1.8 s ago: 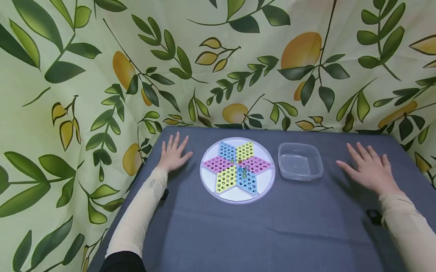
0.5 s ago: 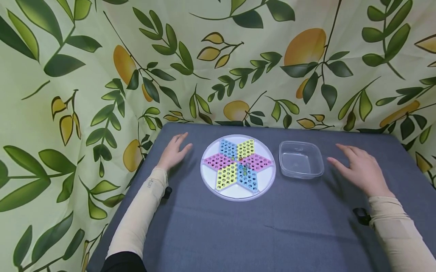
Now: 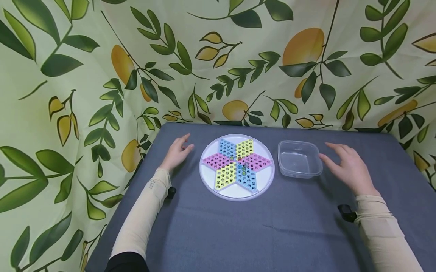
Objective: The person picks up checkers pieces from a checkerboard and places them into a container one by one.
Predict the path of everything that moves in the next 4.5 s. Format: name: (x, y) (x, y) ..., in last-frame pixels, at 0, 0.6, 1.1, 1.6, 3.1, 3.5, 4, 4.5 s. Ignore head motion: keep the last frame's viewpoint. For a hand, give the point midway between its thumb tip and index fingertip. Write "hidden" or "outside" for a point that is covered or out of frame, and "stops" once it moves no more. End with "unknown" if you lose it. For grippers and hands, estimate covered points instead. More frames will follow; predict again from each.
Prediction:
left hand: (192, 139) (198, 139) (199, 140) (200, 143) (204, 153) stops
right hand: (328, 151) (309, 148) (295, 149) (275, 154) (247, 173) stops

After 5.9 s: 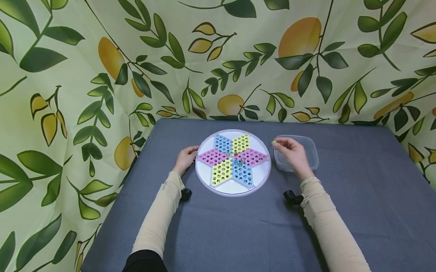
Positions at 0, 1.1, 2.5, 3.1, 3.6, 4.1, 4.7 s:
right hand: (279, 143) (285, 145) (283, 140) (273, 138) (253, 147) (246, 152) (245, 159)

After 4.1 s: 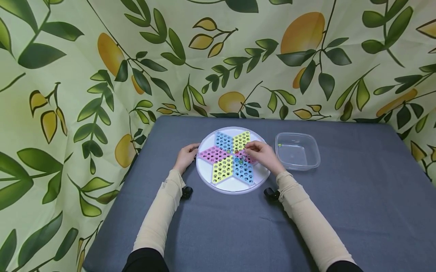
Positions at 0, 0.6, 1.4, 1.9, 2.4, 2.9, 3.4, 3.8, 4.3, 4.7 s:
clear bluish glass marble: (244, 159) (244, 159) (243, 157) (246, 153) (250, 145) (263, 138) (276, 135) (282, 137) (282, 141) (283, 143)
right hand: (247, 150) (246, 156) (246, 158) (249, 153) (252, 146) (266, 139) (279, 136) (286, 137) (286, 141) (287, 142)

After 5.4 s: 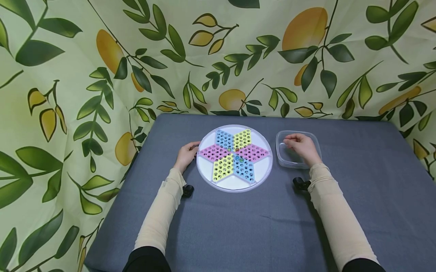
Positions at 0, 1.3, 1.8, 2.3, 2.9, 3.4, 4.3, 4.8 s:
green glass marble: (242, 159) (242, 159) (242, 159) (242, 159) (242, 159) (241, 158) (243, 156) (248, 153)
right hand: (288, 139) (280, 133) (266, 137) (251, 148) (244, 158) (244, 159) (246, 158) (251, 154)

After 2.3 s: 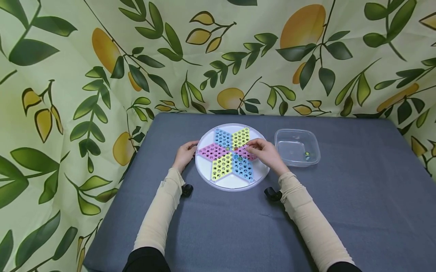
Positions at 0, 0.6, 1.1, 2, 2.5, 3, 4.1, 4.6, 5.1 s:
green glass marble: (240, 159) (240, 159) (240, 157) (242, 155) (247, 151) (255, 143) (277, 137) (280, 136) (281, 139)
right hand: (250, 147) (243, 157) (242, 158) (244, 157) (250, 152) (257, 143) (281, 137) (285, 136) (284, 139)

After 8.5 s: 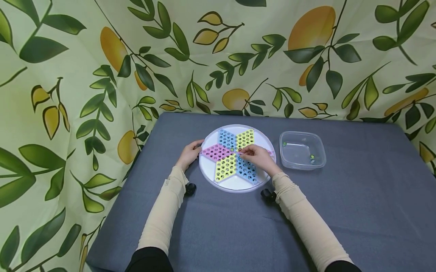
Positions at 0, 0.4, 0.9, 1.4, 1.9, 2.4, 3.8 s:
blue glass marble: (240, 157) (240, 157) (240, 158) (241, 158) (241, 158) (244, 157) (275, 138)
right hand: (243, 155) (244, 158) (243, 159) (244, 159) (244, 160) (247, 159) (278, 139)

